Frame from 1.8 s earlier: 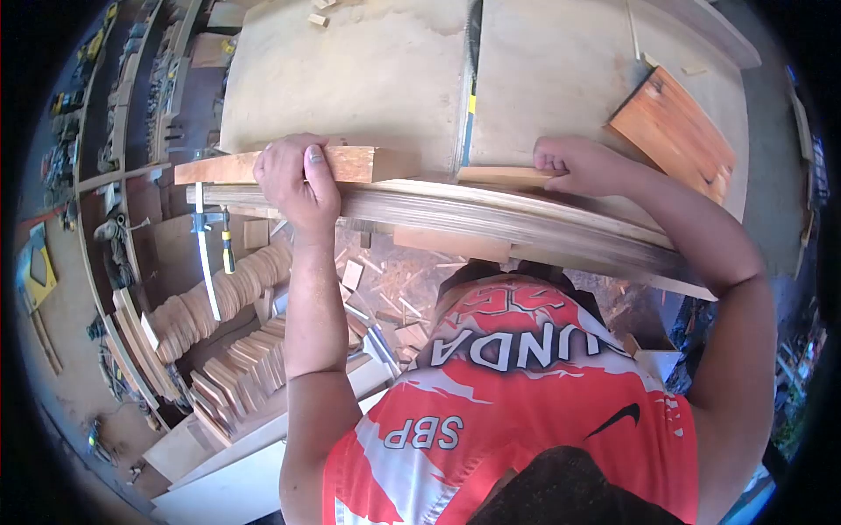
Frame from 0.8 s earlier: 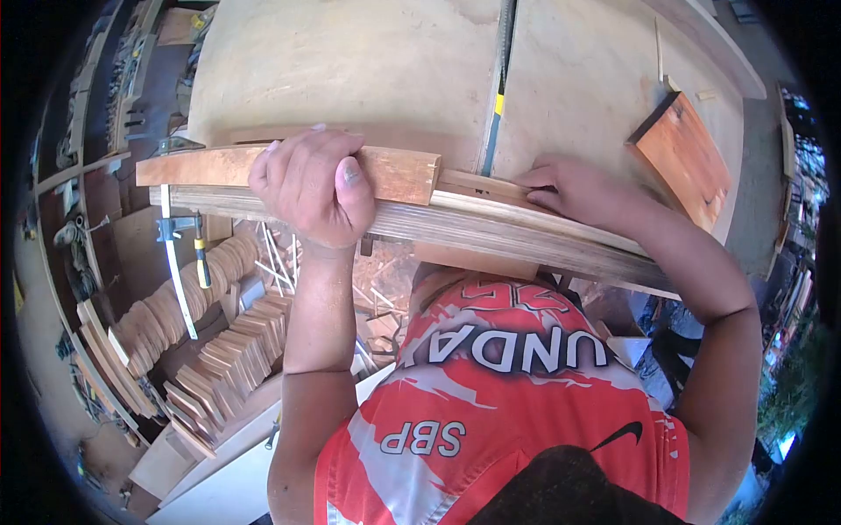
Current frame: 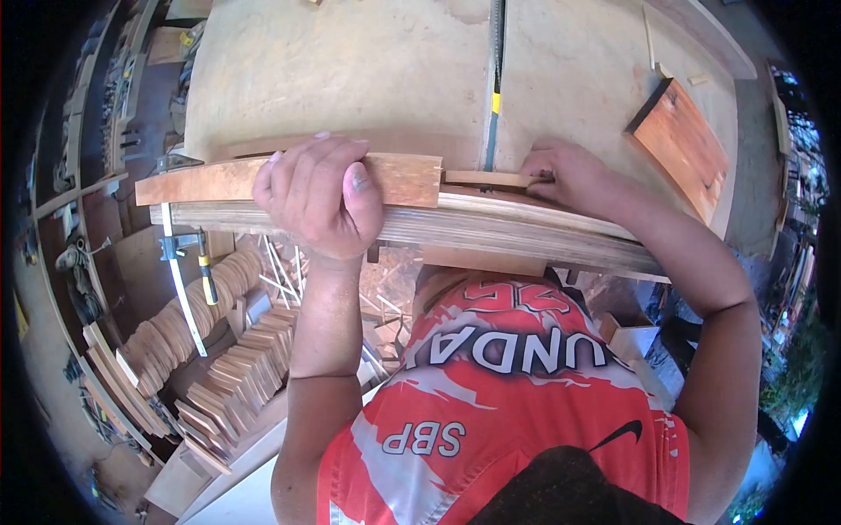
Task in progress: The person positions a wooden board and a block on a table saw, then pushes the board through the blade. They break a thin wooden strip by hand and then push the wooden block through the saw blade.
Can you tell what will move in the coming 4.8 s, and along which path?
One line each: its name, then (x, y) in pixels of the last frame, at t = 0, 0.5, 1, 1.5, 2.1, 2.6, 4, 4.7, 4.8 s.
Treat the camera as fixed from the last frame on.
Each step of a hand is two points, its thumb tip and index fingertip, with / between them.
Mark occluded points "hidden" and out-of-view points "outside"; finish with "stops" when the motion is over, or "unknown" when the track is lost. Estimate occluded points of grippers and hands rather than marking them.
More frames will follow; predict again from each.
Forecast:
short thin wooden strip: (488, 179) (486, 181) (485, 184) (468, 183) (524, 191) (524, 191) (524, 191) (498, 184) (494, 183)
long thin wooden strip: hidden hidden hidden hidden hidden (655, 67) (604, 206) (591, 205) (590, 203)
left hand: (357, 155)/(362, 142) (357, 156)/(363, 143) (357, 155)/(361, 142) (361, 156)/(359, 139) (566, 211)/(568, 184) (568, 206)/(534, 182) (570, 203)/(529, 192) (592, 220)/(571, 191) (595, 223)/(576, 190)
right hand: (536, 186)/(531, 175) (535, 191)/(527, 185) (530, 186)/(520, 183) (503, 186)/(504, 181) (691, 133)/(703, 109) (669, 74)/(666, 69) (652, 222)/(641, 212) (606, 204)/(604, 202) (606, 207)/(604, 205)

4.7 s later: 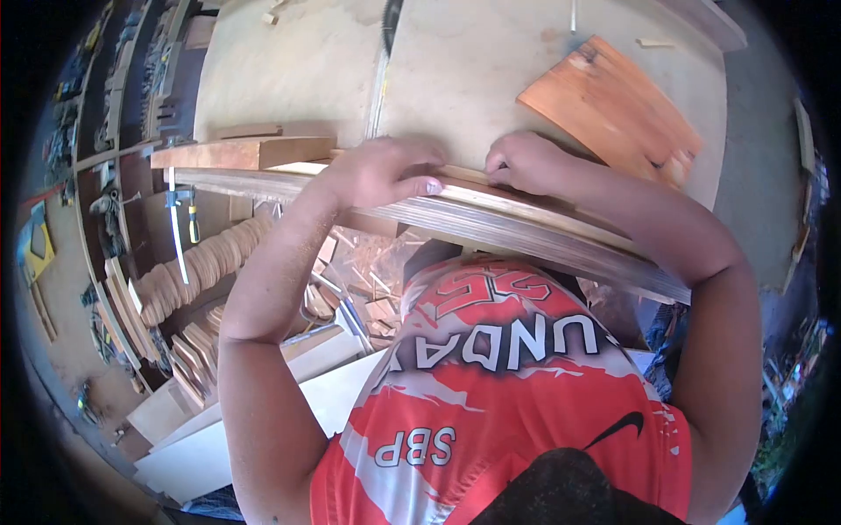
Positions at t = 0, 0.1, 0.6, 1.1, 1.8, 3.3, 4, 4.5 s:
orange-brown wooden board: (612, 112) (612, 112) (612, 112) (612, 112) (563, 128) (531, 95) (516, 102) (512, 115)
plywood crosscut sled: (414, 98) (414, 98) (414, 98) (414, 98) (414, 98) (414, 98) (414, 98) (413, 79)
short thin wooden strip: (380, 156) (375, 155) (350, 150) (355, 150) hidden hidden hidden hidden
long thin wooden strip: (480, 177) (479, 176) (462, 187) (470, 190) (511, 182) stops
left hand: (433, 183)/(431, 159) (441, 187)/(440, 158) (439, 194)/(432, 129) (437, 197)/(446, 128) (436, 184)/(433, 147) (345, 158)/(350, 148) (349, 176)/(357, 171) (499, 212)/(488, 216)
right hand: (493, 176)/(496, 175) (495, 179)/(497, 178) (496, 180)/(500, 178) (504, 171)/(507, 165) (603, 120)/(621, 95) (542, 84)/(563, 57) (533, 89)/(555, 56) (525, 114)/(551, 66)

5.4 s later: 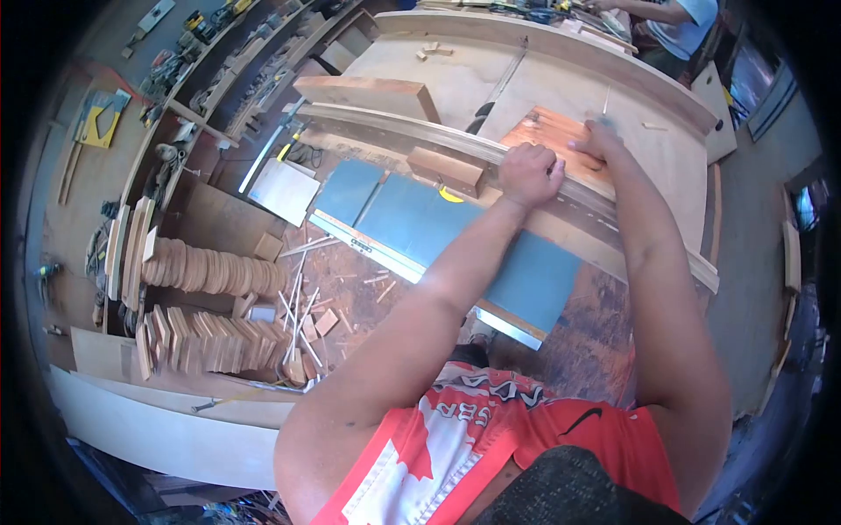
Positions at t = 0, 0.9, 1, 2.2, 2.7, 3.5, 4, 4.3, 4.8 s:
orange-brown wooden board: (562, 144) (556, 149) (554, 149) (561, 155) (597, 146) (586, 151) stops
plywood crosscut sled: (506, 105) (495, 115) (483, 116) (483, 116) (483, 116) (478, 124) (470, 118) (469, 112) (468, 131)
left hand: (561, 159)/(551, 161) (563, 172)/(550, 171) (546, 218)/(536, 212) (371, 228)/(373, 235) (336, 97)/(336, 94) (364, 91)/(368, 104) (356, 101)/(362, 114) stops
right hand: (568, 144)/(587, 123) (565, 143)/(576, 122) (563, 143)/(574, 123) (561, 129)/(577, 125) (610, 125)/(625, 124) (557, 208)/(566, 187) (421, 172)/(434, 176) (429, 163)/(450, 165) (455, 144)/(466, 139)

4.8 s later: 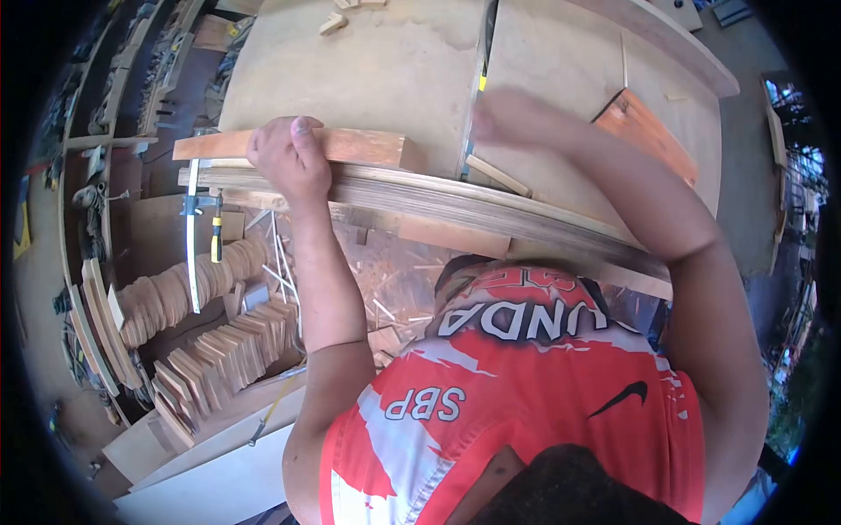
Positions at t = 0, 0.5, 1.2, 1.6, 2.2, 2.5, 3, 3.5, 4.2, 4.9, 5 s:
orange-brown wooden board: (648, 134) (648, 134) (648, 134) (648, 134) (627, 153) (568, 155) (556, 154) (551, 138) (536, 156) (550, 89) (548, 85)
plywood crosscut sled: (480, 94) (480, 94) (480, 94) (480, 94) (480, 94) (480, 94) (480, 94) (480, 94) (480, 94) (475, 54) (475, 50)
short thin wooden strip: (499, 176) (446, 174) (457, 177) (457, 177) (457, 177) (457, 177) hidden hidden hidden hidden hidden
long thin wooden strip: (575, 176) (575, 176) (576, 210) (534, 196) (552, 201) (552, 201) hidden hidden hidden hidden hidden
left hand: (302, 115)/(318, 124) (300, 115)/(318, 124) (296, 116)/(317, 121) (298, 116)/(316, 121) (297, 117)/(314, 124) (293, 116)/(312, 123) (295, 113)/(310, 124) (284, 189)/(290, 183) (543, 240)/(531, 238) (508, 206)/(498, 198) (438, 229)/(436, 224)
right hand: (468, 128)/(480, 114) (472, 175)/(474, 171) (589, 205)/(589, 200) (543, 198)/(544, 193) (645, 157)/(662, 124) (584, 147)/(599, 105) (567, 148)/(584, 103) (563, 142)/(590, 101) (552, 159)/(576, 116) (557, 90)/(575, 56) (560, 89)/(576, 53)

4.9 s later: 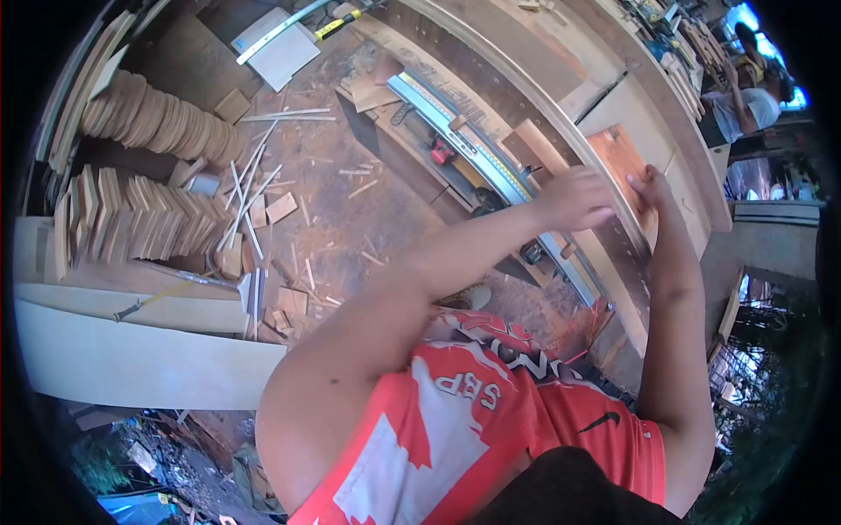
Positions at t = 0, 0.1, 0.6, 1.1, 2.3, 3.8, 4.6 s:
orange-brown wooden board: (620, 171) (619, 168) (619, 173) (619, 171) (632, 155) (676, 203) (682, 232)
plywood crosscut sled: (598, 112) (597, 110) (597, 110) (597, 110) (630, 116) (620, 115) (616, 135)
left hand: (597, 209)/(593, 200) (510, 199)/(510, 195) (445, 133)/(456, 132) (500, 206)/(500, 204) (665, 187)/(653, 183) (486, 15)/(473, 8) (547, 12)/(522, 24)
right hand: (626, 174)/(647, 163) (626, 175)/(647, 162) (625, 176)/(648, 166) (625, 180)/(646, 168) (638, 165)/(655, 152) (691, 197)/(686, 199) (652, 292)/(660, 280)

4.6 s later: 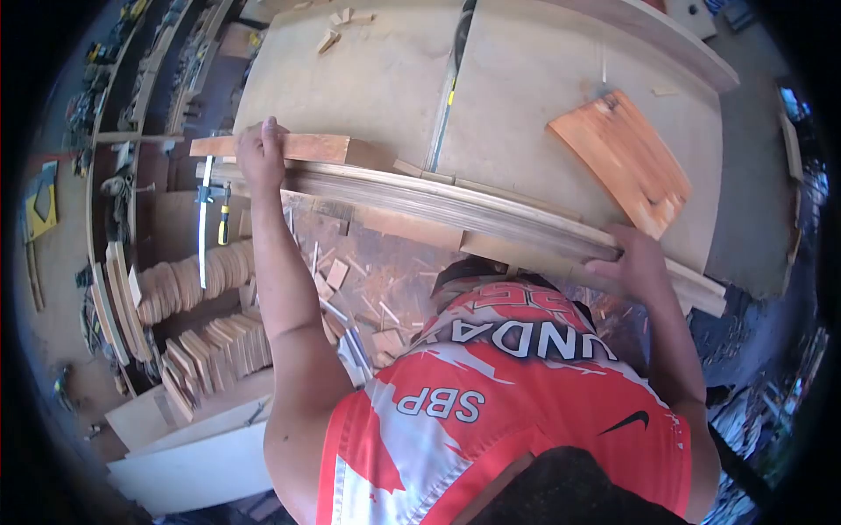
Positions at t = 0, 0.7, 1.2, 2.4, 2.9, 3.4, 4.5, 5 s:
orange-brown wooden board: (623, 157) (623, 157) (623, 157) (623, 157) (623, 157) (623, 157) (509, 136) (513, 136)
plywood crosscut sled: (455, 102) (436, 91) (438, 110) stops
long thin wooden strip: (513, 198) hidden hidden (466, 182) (481, 187) stops
right hand: (593, 256)/(609, 228) (403, 160)/(411, 149) (364, 44)/(381, 32) (447, 169)/(449, 165) (428, 149)/(428, 149) (534, 104)/(543, 98) (532, 139)/(548, 93) (532, 121)/(551, 100)

